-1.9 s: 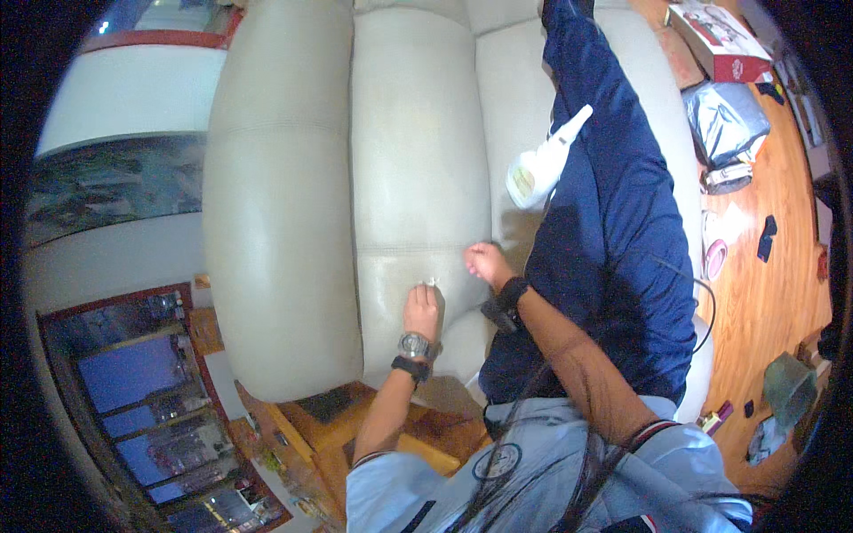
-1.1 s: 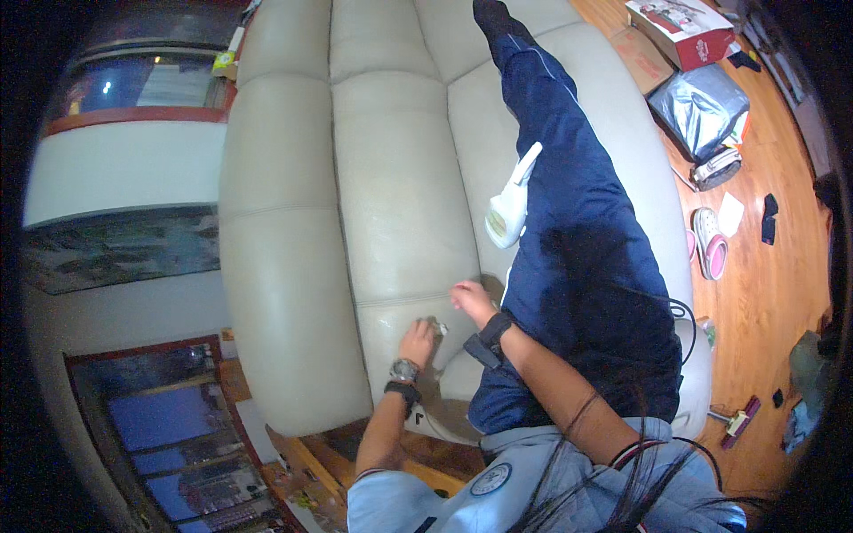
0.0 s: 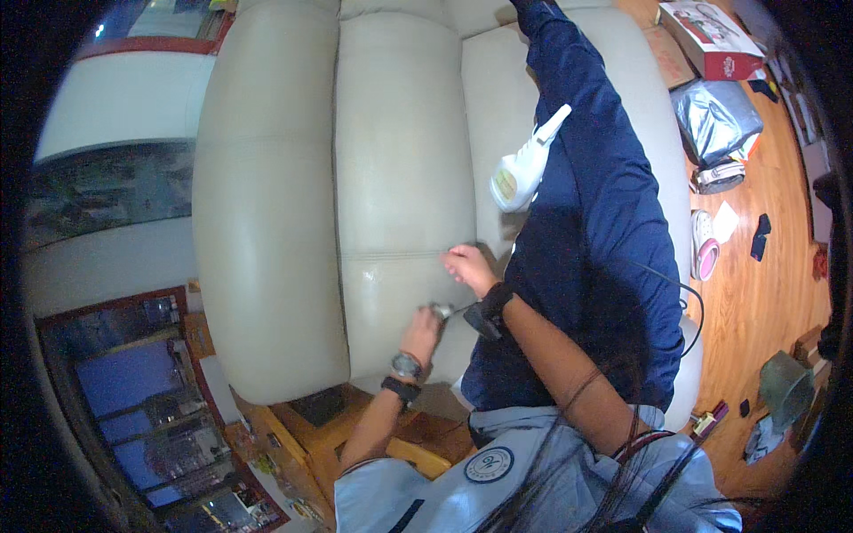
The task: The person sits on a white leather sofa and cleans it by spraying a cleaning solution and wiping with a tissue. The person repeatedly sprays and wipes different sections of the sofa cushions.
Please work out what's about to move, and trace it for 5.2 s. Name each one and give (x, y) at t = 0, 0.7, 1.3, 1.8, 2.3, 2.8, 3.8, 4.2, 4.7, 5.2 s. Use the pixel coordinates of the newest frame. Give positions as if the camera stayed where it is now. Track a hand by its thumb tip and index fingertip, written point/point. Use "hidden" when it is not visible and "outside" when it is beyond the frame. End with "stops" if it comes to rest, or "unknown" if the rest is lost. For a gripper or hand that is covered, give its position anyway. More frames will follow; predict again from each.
white spray bottle: (524, 168) (524, 168) (524, 168) (524, 168) (524, 168) (524, 168) (524, 168) (522, 166) (525, 158) (423, 214)
crumpled white tissue: (440, 310) (430, 297) (412, 266) (447, 312) (467, 277) (447, 301) (373, 343) (374, 342) (383, 347) (382, 342)
left hand: (431, 325)/(432, 315) (428, 315)/(426, 303) (407, 284)/(408, 273) (448, 328)/(447, 324) (470, 294)/(471, 285) (454, 318)/(451, 309) (375, 356)/(371, 348) (370, 352)/(366, 343) (380, 356)/(375, 349) (381, 352)/(376, 345)
right hand: (441, 255)/(444, 262) (444, 249)/(454, 259) (444, 251)/(452, 258) (443, 251)/(447, 261) (446, 251)/(451, 260) (450, 248)/(454, 261) (516, 206)/(508, 218) (535, 132)/(551, 140) (530, 108)/(551, 104) (429, 201)/(433, 173)

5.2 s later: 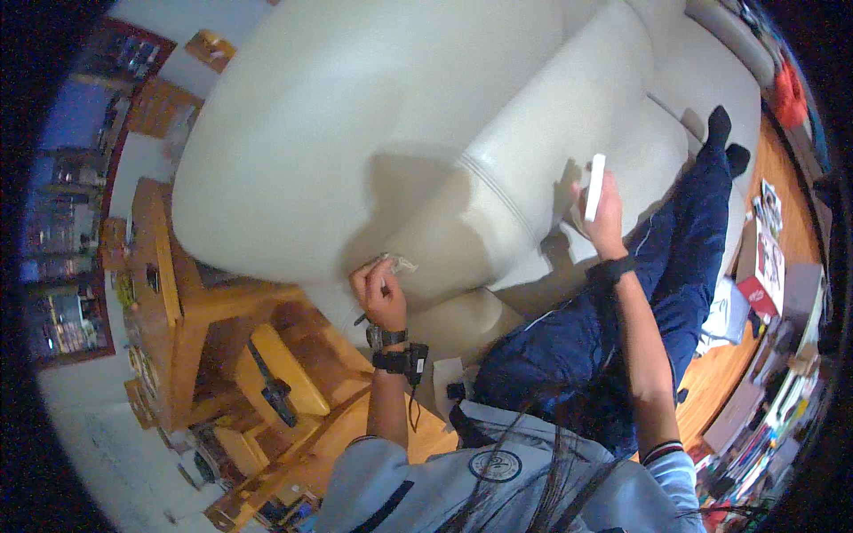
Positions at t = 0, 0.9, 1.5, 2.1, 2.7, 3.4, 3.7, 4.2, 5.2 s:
white spray bottle: (589, 203) (454, 302) (435, 300) (464, 276) (457, 267) (460, 314) (471, 275) (461, 260) (495, 305)
crumpled white tissue: (396, 263) (414, 257) (425, 342) (425, 309) (384, 320) (383, 322) (346, 326) (348, 327) (404, 290)
left hand: (384, 272)/(388, 260) (398, 261)/(396, 252) (415, 354)/(411, 347) (416, 323)/(412, 315) (380, 334)/(375, 329) (379, 337)/(370, 335) (343, 335)/(342, 329) (344, 332)/(343, 326) (401, 268)/(390, 277)
right hand: (572, 186)/(592, 171) (454, 288)/(455, 278) (439, 290)/(438, 275) (457, 272)/(460, 249) (457, 261)/(467, 230) (464, 312)/(459, 287) (479, 274)/(479, 248) (467, 261)/(470, 235) (448, 284)/(444, 260)

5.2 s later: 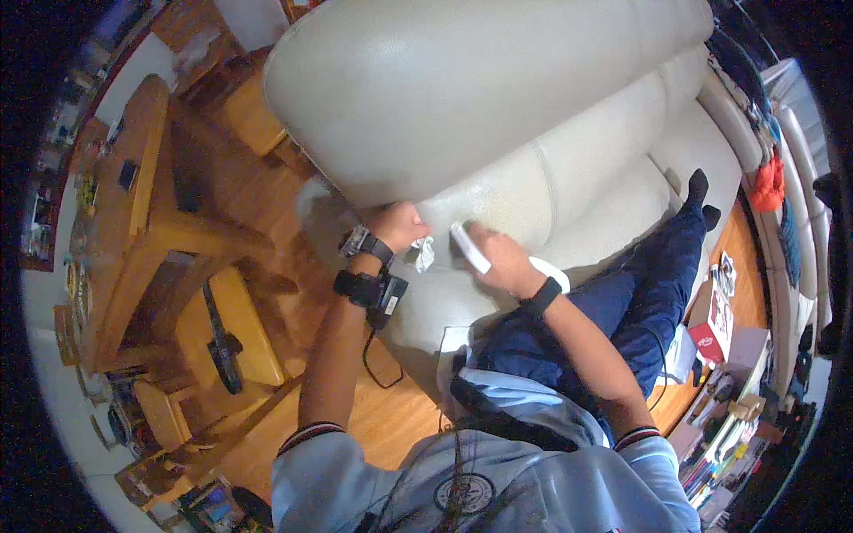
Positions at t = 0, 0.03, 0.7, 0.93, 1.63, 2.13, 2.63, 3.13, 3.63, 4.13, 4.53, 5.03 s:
white spray bottle: (536, 268) (536, 271) (525, 272) (505, 226) (530, 270) (542, 259) (548, 258) (544, 249) (525, 249) (530, 244) (502, 271) (533, 245)
crumpled white tissue: (422, 252) (420, 252) (407, 252) (408, 252) (408, 248) (400, 254) (388, 261) (381, 255) (370, 251) stops
left hand: (427, 229)/(411, 236) (427, 231)/(412, 235) (425, 248)/(411, 231) (428, 248)/(413, 232) (430, 241)/(413, 226) (420, 246)/(405, 237) (403, 251)/(393, 245) (393, 245)/(388, 242) (380, 236)/(377, 234) (372, 235)/(368, 232) (377, 237)/(374, 236) (373, 239)/(371, 238)
right hand: (476, 252)/(477, 228) (471, 265)/(467, 239) (458, 275)/(455, 247) (495, 233)/(503, 206) (465, 266)/(470, 243) (476, 236)/(484, 224) (481, 225)/(488, 209) (479, 214)/(485, 208) (482, 200)/(486, 199) (498, 189)/(501, 186) (445, 267)/(448, 258) (480, 229)/(487, 214)

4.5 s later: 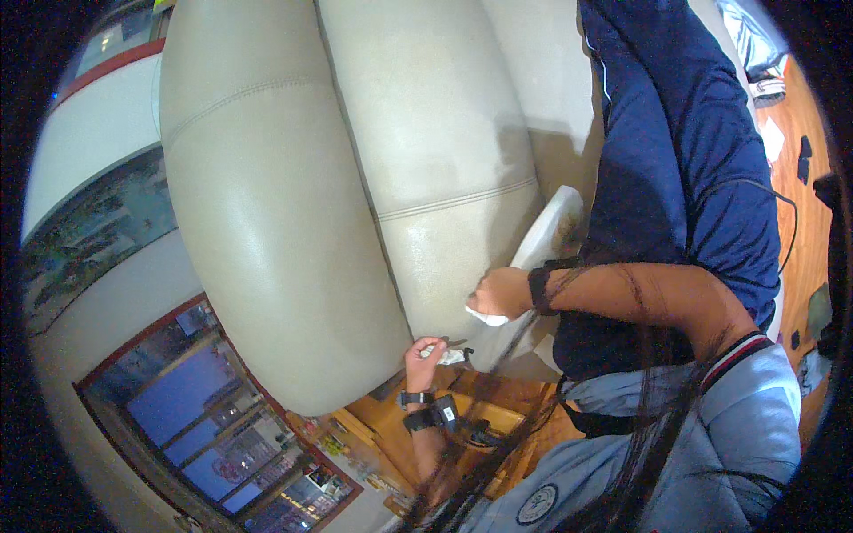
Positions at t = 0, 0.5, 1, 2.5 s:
white spray bottle: (537, 245) (523, 204) (532, 225) (536, 264)
right hand: (492, 312)/(487, 305) (472, 270)/(459, 258) (501, 287)/(484, 280) (486, 320)/(486, 315)

